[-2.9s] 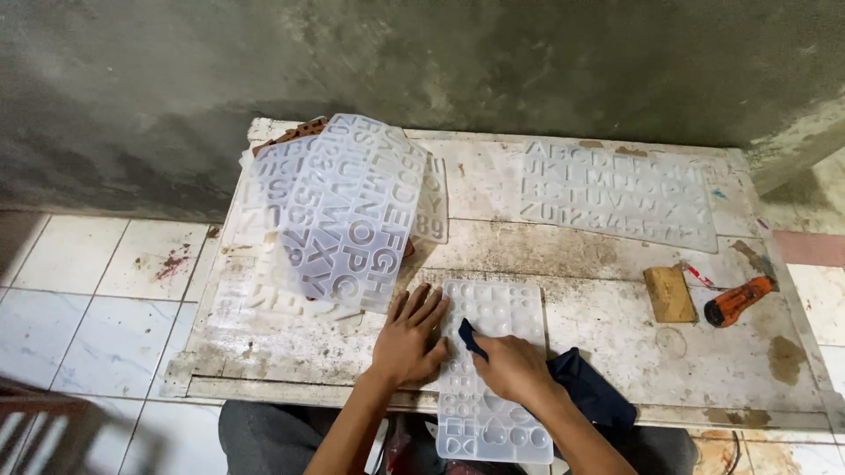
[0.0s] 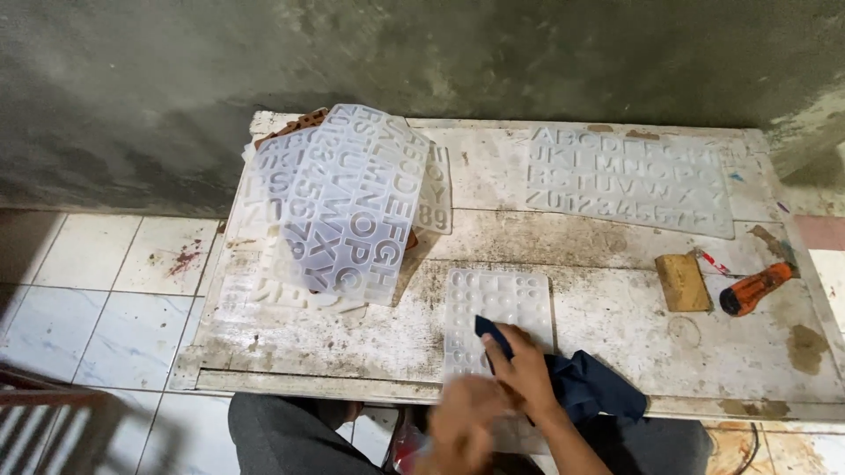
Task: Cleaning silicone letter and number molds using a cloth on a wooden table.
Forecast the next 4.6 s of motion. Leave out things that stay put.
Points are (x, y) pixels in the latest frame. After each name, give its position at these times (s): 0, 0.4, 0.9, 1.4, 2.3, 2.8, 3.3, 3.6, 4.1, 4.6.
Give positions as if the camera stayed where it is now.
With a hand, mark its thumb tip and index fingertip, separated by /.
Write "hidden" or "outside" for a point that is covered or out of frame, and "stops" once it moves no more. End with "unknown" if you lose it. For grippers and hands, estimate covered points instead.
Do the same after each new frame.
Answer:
right hand: (487, 338)/(485, 326) (505, 332)/(506, 320) (480, 364)/(477, 340) (485, 360)/(479, 342) (482, 356)/(488, 362) (470, 355)/(478, 349) (492, 339)/(484, 331) (471, 366)/(475, 348) (495, 340)/(487, 334) (470, 362)/(475, 371)

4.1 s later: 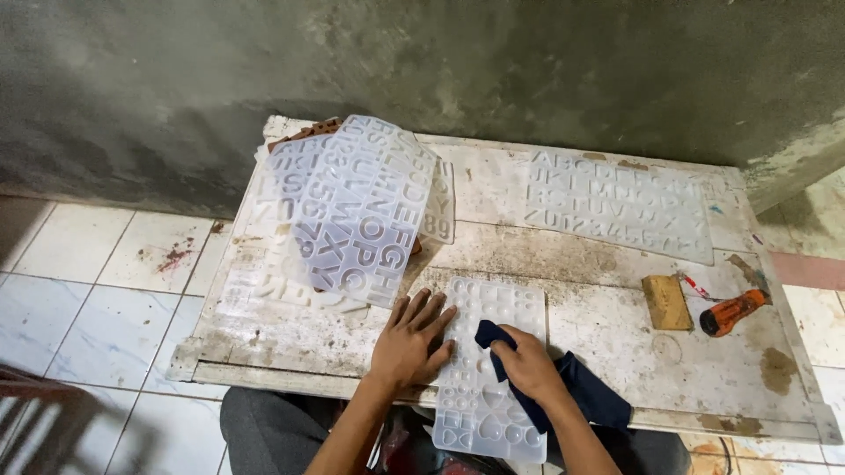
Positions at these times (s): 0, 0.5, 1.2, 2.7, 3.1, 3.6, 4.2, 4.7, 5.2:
dark navy cloth: (568, 384) (570, 398) (568, 393) (626, 415) (669, 458) (577, 417) (547, 425) (571, 418) (564, 429)
left hand: (453, 344)/(455, 306) (454, 344)/(457, 307) (453, 344)/(454, 304) (454, 341)/(457, 307) (455, 344)/(457, 308) (490, 326)/(499, 298) (490, 322)/(492, 296) stops
right hand: (492, 344)/(484, 339) (467, 364)/(471, 373) (464, 369)/(472, 374) (615, 365)/(579, 339) (539, 374)/(539, 375) (491, 361)/(493, 369) (506, 366)/(511, 387) (484, 384)/(490, 396) (543, 386)/(544, 399)

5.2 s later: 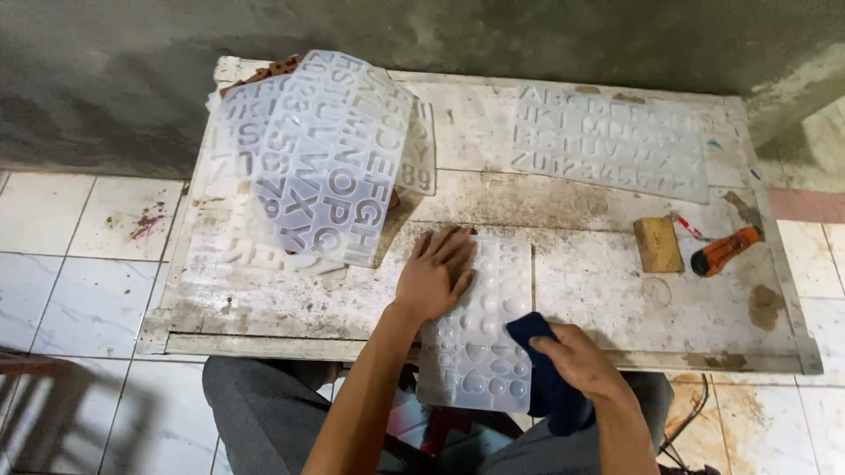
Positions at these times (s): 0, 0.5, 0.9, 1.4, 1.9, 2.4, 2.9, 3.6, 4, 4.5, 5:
translucent silicone gem-shape mold: (477, 321) (477, 321) (497, 334) (607, 248) (496, 296) stops
dark navy cloth: (552, 379) (541, 382) (585, 378) (577, 384) (575, 378) (543, 381) (530, 334) (552, 331) (542, 316) (549, 335) (544, 335)
left hand: (473, 275)/(475, 245) (474, 276)/(472, 248) (475, 279)/(455, 239) (544, 239)/(565, 244) (444, 377)/(460, 350) (498, 292)/(492, 256) (496, 297)/(491, 257) (495, 267)/(480, 228) (498, 269)/(490, 234) (496, 268)/(485, 232) (494, 266)/(487, 228)
right hand: (531, 338)/(532, 350) (518, 344)/(529, 347) (608, 340)/(612, 351) (605, 340)/(623, 363) (601, 327)/(590, 330) (499, 332)/(506, 341) (477, 237)/(493, 224) (510, 245)/(517, 252) (497, 232)/(497, 223) (511, 251)/(509, 239) (495, 248)/(501, 239)

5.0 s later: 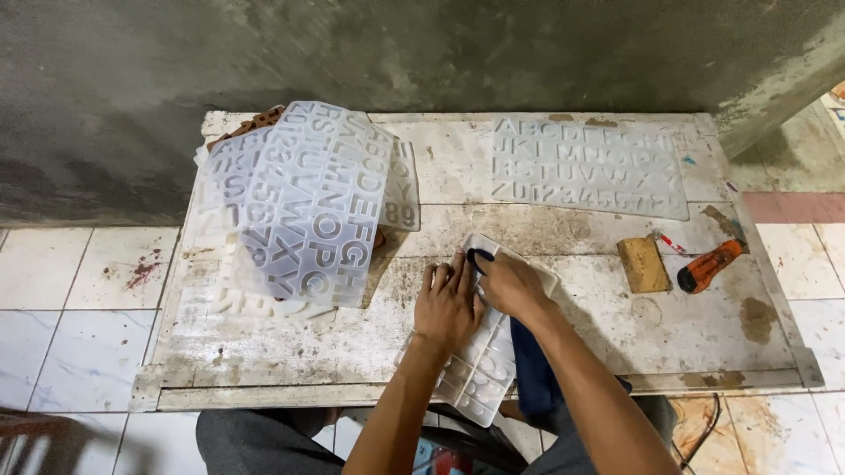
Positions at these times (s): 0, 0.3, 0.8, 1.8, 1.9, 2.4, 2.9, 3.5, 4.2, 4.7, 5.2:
dark navy cloth: (533, 362) (543, 360) (534, 364) (544, 363) (547, 361) (559, 369) (550, 365) (562, 368) (539, 366) (539, 374) (543, 375)
left hand: (478, 296)/(468, 258) (478, 298)/(466, 261) (478, 298)/(466, 261) (481, 299)/(488, 270) (481, 299)/(489, 270) (483, 300)/(489, 271) (483, 302)/(490, 272) (486, 305)/(489, 272) (502, 314)/(486, 270) (504, 320)/(479, 265) (499, 314)/(478, 260)
right hand: (477, 277)/(485, 266) (499, 288)/(489, 278) (477, 282)/(489, 274) (500, 288)/(500, 279) (513, 292)/(501, 279) (544, 295)/(525, 281) (538, 285)/(539, 276) (566, 313)/(559, 300) (546, 316)/(541, 298) (518, 310)/(517, 299) (552, 331)/(538, 314)

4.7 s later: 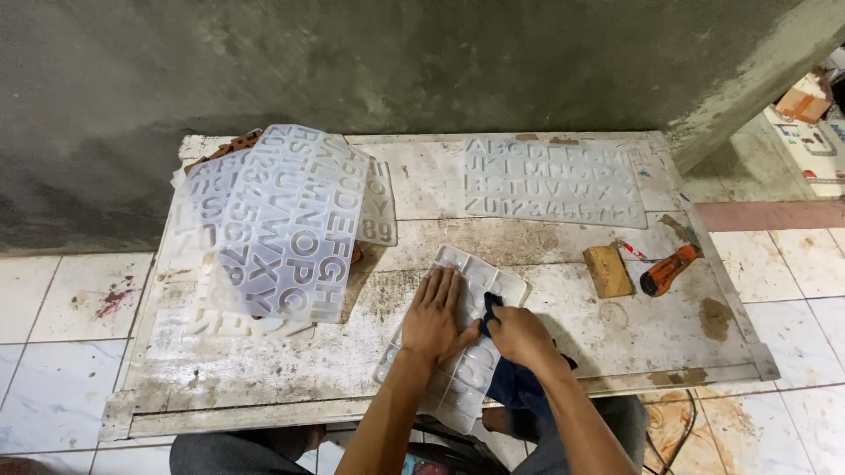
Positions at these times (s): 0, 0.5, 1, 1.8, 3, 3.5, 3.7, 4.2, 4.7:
dark navy cloth: (518, 379) (520, 379) (516, 370) (517, 374) (525, 353) stops
left hand: (481, 327)/(456, 275) (475, 320)/(455, 270) (459, 318)/(451, 278) (447, 312)/(450, 286) (429, 303)/(420, 274) (429, 303)/(422, 278) (428, 309)/(420, 281) (401, 296)/(405, 280) (409, 297)/(412, 291)
right hand: (494, 317)/(494, 307) (528, 336)/(514, 321) (472, 302)/(467, 287) (481, 313)/(476, 304) (445, 292)/(428, 270) (439, 282)/(436, 267) (429, 298)/(424, 277) (443, 289)/(449, 274) (422, 300)/(426, 298)

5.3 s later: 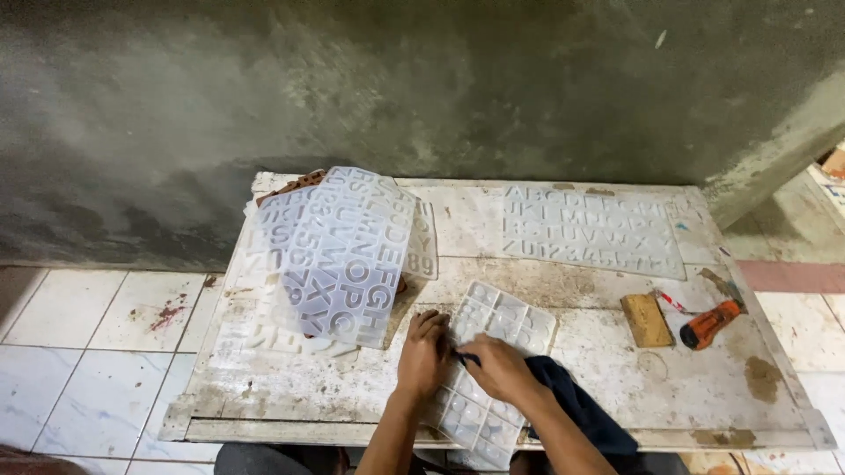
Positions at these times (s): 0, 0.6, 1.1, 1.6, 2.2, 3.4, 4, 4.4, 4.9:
dark navy cloth: (568, 400) (564, 393) (568, 398) (570, 395) (574, 396) (591, 401) (596, 417) (600, 418) (588, 427)
left hand: (447, 338)/(449, 329) (443, 335)/(452, 317) (451, 339)/(458, 320) (465, 350)/(458, 319) (478, 360)/(461, 317) (511, 378)/(498, 337) (506, 376)/(496, 339) (508, 421)/(502, 370) (514, 435)/(498, 369)
right hand: (466, 359)/(456, 343) (477, 348)/(473, 329) (481, 374)/(481, 345) (485, 348)/(483, 335) (510, 374)/(498, 356) (516, 374)/(509, 343) (533, 406)/(529, 378) (530, 401)/(531, 377) (504, 405)/(504, 383)

